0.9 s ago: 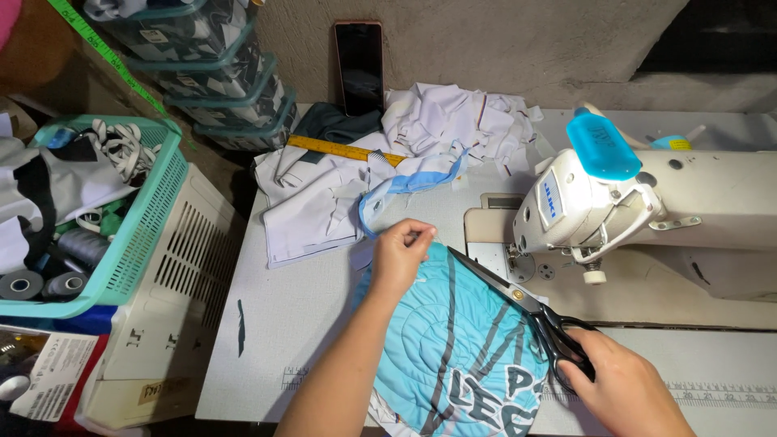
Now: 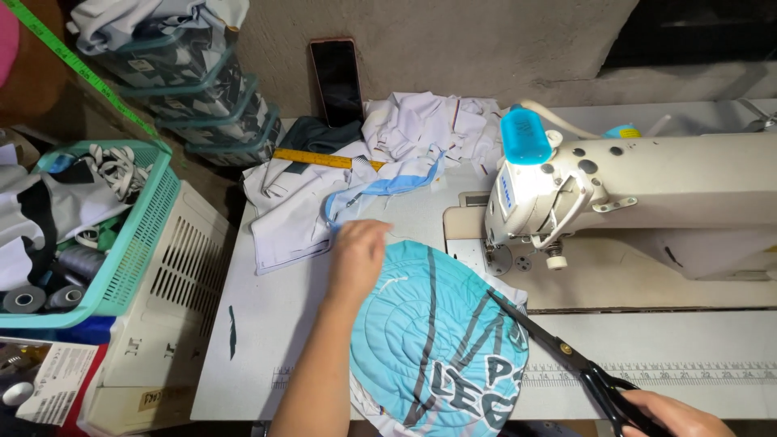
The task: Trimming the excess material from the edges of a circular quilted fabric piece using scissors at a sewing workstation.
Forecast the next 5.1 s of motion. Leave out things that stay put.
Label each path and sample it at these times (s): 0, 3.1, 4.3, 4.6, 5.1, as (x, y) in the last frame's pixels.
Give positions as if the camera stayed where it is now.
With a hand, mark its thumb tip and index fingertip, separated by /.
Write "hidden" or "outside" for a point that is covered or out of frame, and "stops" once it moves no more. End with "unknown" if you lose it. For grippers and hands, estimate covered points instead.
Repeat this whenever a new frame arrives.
black-handled tailor's scissors: (568, 353) (564, 429) (568, 429) (568, 427) (566, 423)
round turquoise quilted fabric piece: (437, 337) (432, 350) (432, 354) (431, 353) (439, 351)
left hand: (379, 237)/(391, 226) (523, 431)/(531, 411) (523, 425)/(533, 407) (521, 425)/(531, 407) (525, 436)/(535, 420)
right hand: (623, 428)/(607, 394) outside outside outside outside

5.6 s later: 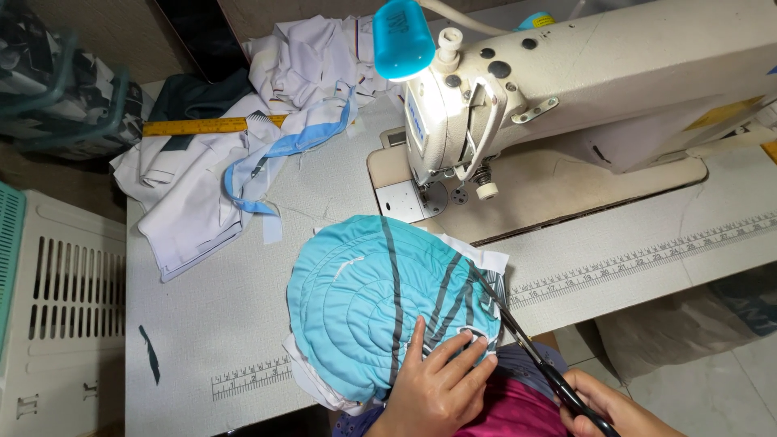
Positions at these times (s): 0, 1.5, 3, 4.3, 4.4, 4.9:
round turquoise quilted fabric piece: (388, 311) (393, 305) (405, 303) (410, 307) stops
left hand: (484, 382)/(494, 362) (484, 380)/(493, 362) (490, 389)/(496, 376) (477, 415)/(491, 395) (475, 414)/(491, 394) (460, 423)/(486, 405)
right hand: (557, 417)/(545, 403) (565, 427)/(567, 415) (562, 424)/(570, 413) (549, 413)/(547, 395) stops

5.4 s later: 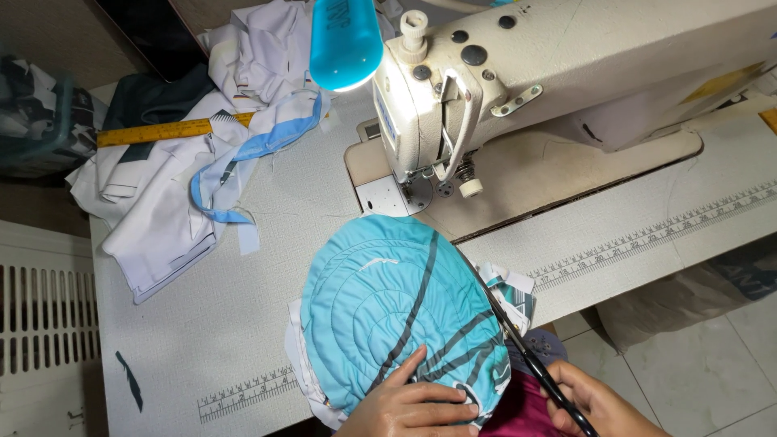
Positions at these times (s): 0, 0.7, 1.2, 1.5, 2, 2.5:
black-handled tailor's scissors: (514, 334) (507, 329) (507, 329) (506, 328) (519, 324) (565, 339)
round turquoise quilted fabric piece: (399, 323) (401, 326) (400, 325) (400, 325) (399, 325) (364, 333)
left hand: outside/(479, 424) outside/(470, 423) outside/(468, 424) outside/(468, 422) outside/(465, 423) outside/(418, 433)
right hand: (534, 414)/(544, 398) (531, 400)/(529, 392) (527, 404)/(524, 390) (525, 395)/(526, 387) (547, 402)/(547, 384) (605, 405)/(608, 389)

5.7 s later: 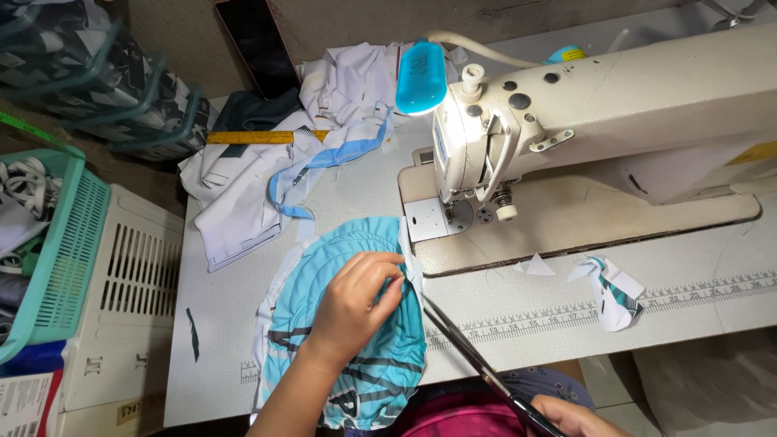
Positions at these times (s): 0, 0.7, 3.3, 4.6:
black-handled tailor's scissors: (488, 375) (509, 347) hidden (542, 319)
left hand: (398, 278)/(397, 280) (393, 283)/(394, 289) (233, 413)/(233, 428) (342, 381)/(310, 317)
right hand: outside/(504, 426) (544, 433)/(561, 390) unknown

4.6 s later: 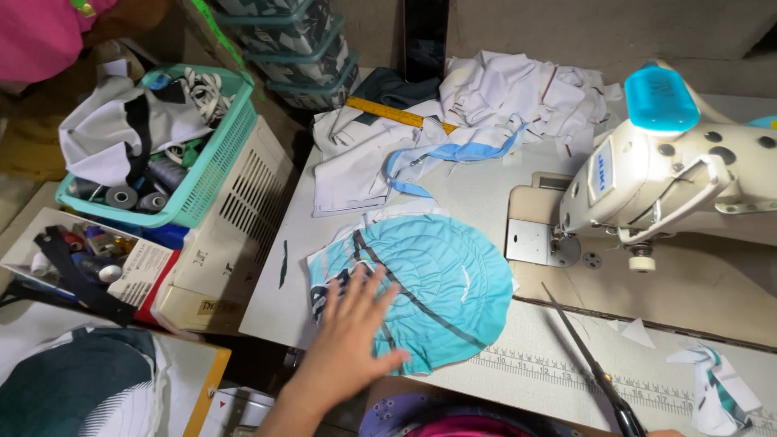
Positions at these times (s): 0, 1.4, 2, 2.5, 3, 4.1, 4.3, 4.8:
black-handled tailor's scissors: (606, 382) (553, 400) (546, 393) (552, 399) (559, 407) stops
round turquoise quilted fabric piece: (413, 291) (420, 321) (427, 328) (428, 329) (434, 340) (446, 346) (447, 346) (448, 352)
left hand: (408, 352)/(396, 283) (467, 418)/(496, 372) outside/(496, 401) outside/(490, 407) outside/(487, 432) outside/(488, 430) outside/(486, 431) outside
right hand: (657, 381)/(645, 382) outside outside unknown

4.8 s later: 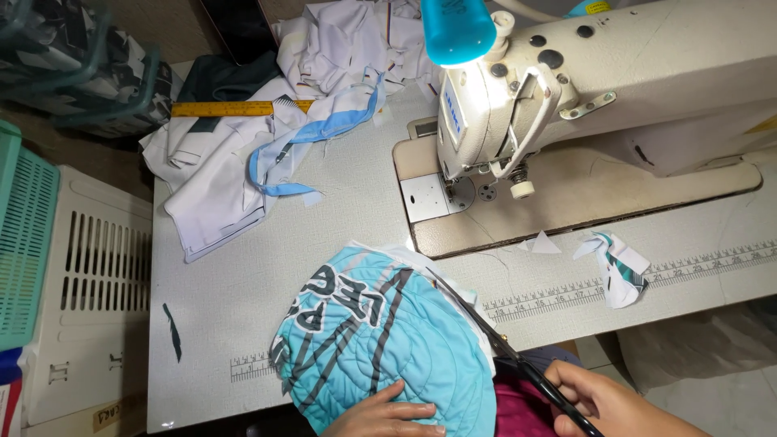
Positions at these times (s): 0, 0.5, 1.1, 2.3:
black-handled tailor's scissors: (500, 344) (514, 345) (518, 345) (512, 336)
round turquoise quilted fabric piece: (384, 347) (391, 350) (393, 349) (402, 348)
left hand: outside/(439, 426) outside/(436, 436) (377, 367)/(361, 314) (386, 352)/(373, 303)
right hand: (543, 416)/(557, 405) (555, 420)/(568, 402) (564, 422)/(575, 405) (538, 429)/(571, 396)

